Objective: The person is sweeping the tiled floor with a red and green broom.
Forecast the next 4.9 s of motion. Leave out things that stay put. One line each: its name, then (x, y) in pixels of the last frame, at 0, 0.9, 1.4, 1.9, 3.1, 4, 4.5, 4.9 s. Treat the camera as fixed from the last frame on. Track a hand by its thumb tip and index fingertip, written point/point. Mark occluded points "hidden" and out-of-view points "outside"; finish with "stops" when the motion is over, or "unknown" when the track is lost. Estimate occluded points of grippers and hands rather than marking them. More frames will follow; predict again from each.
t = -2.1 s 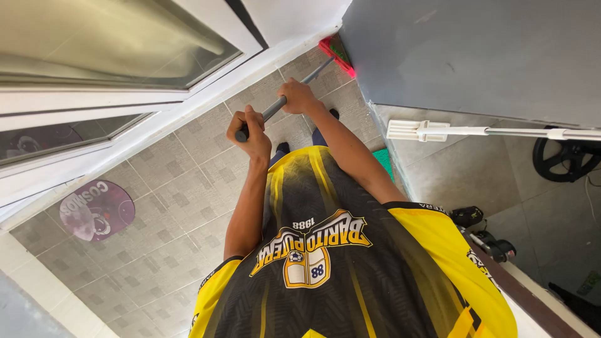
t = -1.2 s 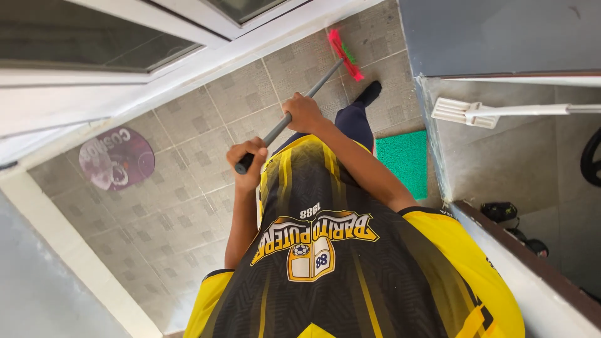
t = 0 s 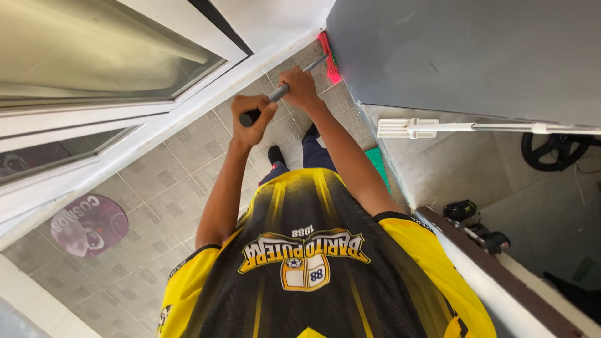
red and green broom with grey handle: (309, 69) (324, 75) (320, 62) (323, 55) (289, 92) (267, 155) (285, 174) (277, 177)
left hand: (276, 105)/(262, 119) (292, 115)/(282, 136) (262, 78)/(262, 104) (256, 9)/(253, 40) (218, 108)/(223, 130) (249, 214)/(248, 222) (286, 264)/(273, 267) (260, 254)/(250, 258)
right hand: (279, 87)/(284, 89) (291, 105)/(292, 102) (283, 82)/(284, 79) (280, 60)/(285, 53) (261, 105)/(263, 102) (256, 163)/(259, 162) (272, 180)/(282, 184) (258, 184)/(268, 187)

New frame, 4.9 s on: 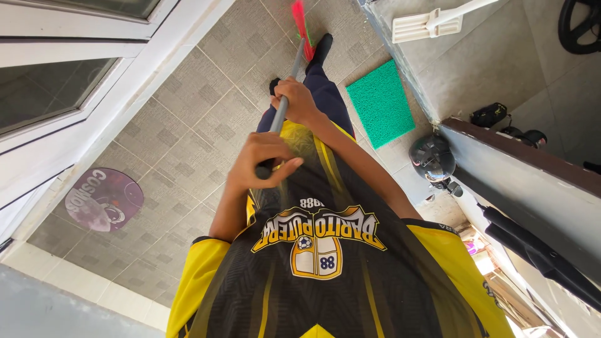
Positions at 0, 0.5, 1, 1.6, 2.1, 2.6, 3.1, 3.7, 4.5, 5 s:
red and green broom with grey handle: (295, 70) (301, 47) (296, 60) (288, 60) (323, 34) (321, 46) (301, 15) (259, 55) (261, 132) (297, 180)
left hand: (297, 157)/(285, 164) (283, 145)/(278, 155) (270, 127)/(268, 143) (273, 144)/(264, 157) (318, 104)/(309, 117) (330, 139)/(319, 143) (304, 87)/(297, 93) (256, 122)/(257, 129) (275, 196)/(277, 202) (316, 246)/(311, 254)
right hand: (271, 98)/(282, 99) (271, 75)/(281, 78) (266, 88)/(273, 89) (261, 88)/(272, 91) (302, 60)/(310, 57) (299, 71)/(304, 70) (285, 46)/(291, 37) (251, 79)/(252, 72) (266, 145)/(262, 143) (295, 187)/(290, 184)

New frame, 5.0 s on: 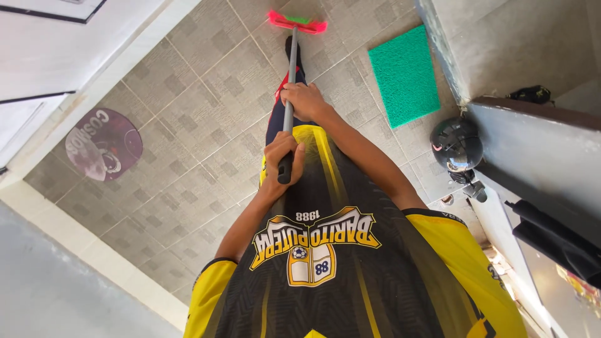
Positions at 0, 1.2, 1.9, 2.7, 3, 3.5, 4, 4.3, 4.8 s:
red and green broom with grey handle: (292, 77) (349, 79) (312, 80) (309, 79) (313, 103) (324, 148) (324, 163) (351, 174) (404, 221)
left hand: (301, 143)/(293, 154) (362, 111)/(367, 95) (335, 90)/(330, 86) (330, 105)/(330, 80) (330, 123)/(334, 101) (336, 172)/(339, 156) (333, 170)/(334, 150) (353, 175)/(354, 157) (396, 221)/(404, 209)
right hand: (292, 110)/(287, 105) (371, 126)/(371, 136) (363, 250)/(336, 197) (335, 139)/(333, 133) (340, 166)/(336, 159) (337, 233)/(332, 215) (315, 208)/(323, 214) (349, 220)/(362, 227) (417, 276)/(427, 283)

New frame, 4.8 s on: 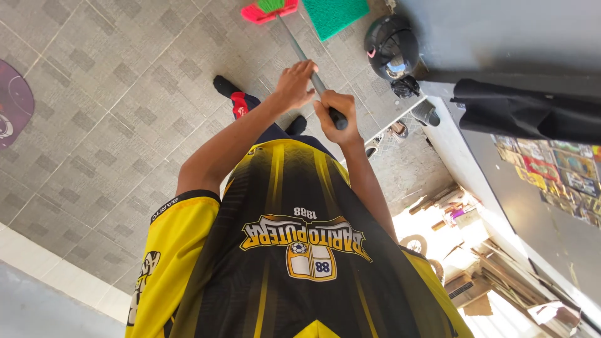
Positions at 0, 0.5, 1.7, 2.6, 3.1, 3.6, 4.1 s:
red and green broom with grey handle: (303, 58) (358, 121) (356, 163) (245, 143) (224, 155) (235, 181) (276, 191)
left hand: (313, 92)/(316, 70) (351, 154)/(356, 136) (336, 168)/(340, 165) (263, 143)/(254, 134) (248, 146)/(241, 139) (259, 166)/(249, 160) (291, 169)/(281, 161)
right hand: (315, 102)/(330, 112) (370, 168)/(375, 176) (281, 242)/(275, 213) (267, 204)/(278, 198) (224, 223)/(237, 222) (246, 248)/(257, 249) (293, 249)/(301, 253)

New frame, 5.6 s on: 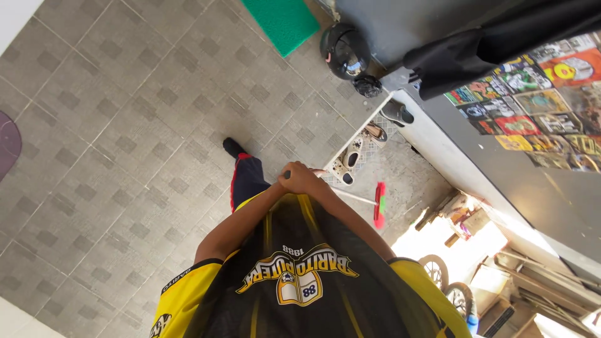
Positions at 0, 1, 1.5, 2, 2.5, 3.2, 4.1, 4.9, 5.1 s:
red and green broom with grey handle: (333, 191) (150, 27) outside outside outside outside outside outside outside
left hand: (321, 188)/(331, 178) (150, 77)/(164, 56) outside outside outside outside outside outside outside
right hand: (279, 178)/(284, 173) (117, 89)/(127, 83) outside outside outside outside outside outside outside

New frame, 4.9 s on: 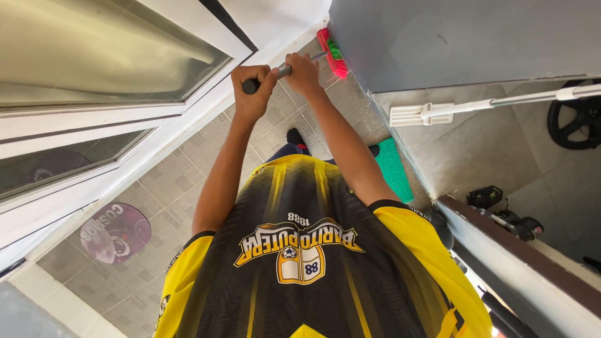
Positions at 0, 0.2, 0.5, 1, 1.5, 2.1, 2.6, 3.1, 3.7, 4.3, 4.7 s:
red and green broom with grey handle: (311, 59) (310, 67) (318, 79) (315, 69) (310, 86) (303, 76) (317, 92) (316, 76) (322, 80) (311, 73) (316, 77)
left hand: (276, 71)/(257, 92) (279, 84)/(263, 106) (292, 109)/(272, 128) (276, 86)/(265, 107) (270, 131)/(254, 144) (257, 106)/(249, 123) (296, 143)/(277, 149) (280, 110)/(265, 123) (275, 97)/(259, 113) (267, 106)/(255, 122) (275, 103)/(258, 116)
right hand: (285, 68)/(288, 67) (286, 80)/(290, 79) (294, 100)/(296, 94) (291, 84)/(289, 81) (285, 108)/(286, 103) (277, 94)/(280, 90) (298, 107)/(297, 105) (292, 91)/(294, 89) (293, 91)/(294, 89) (285, 90)/(286, 86) (288, 92)/(290, 88)

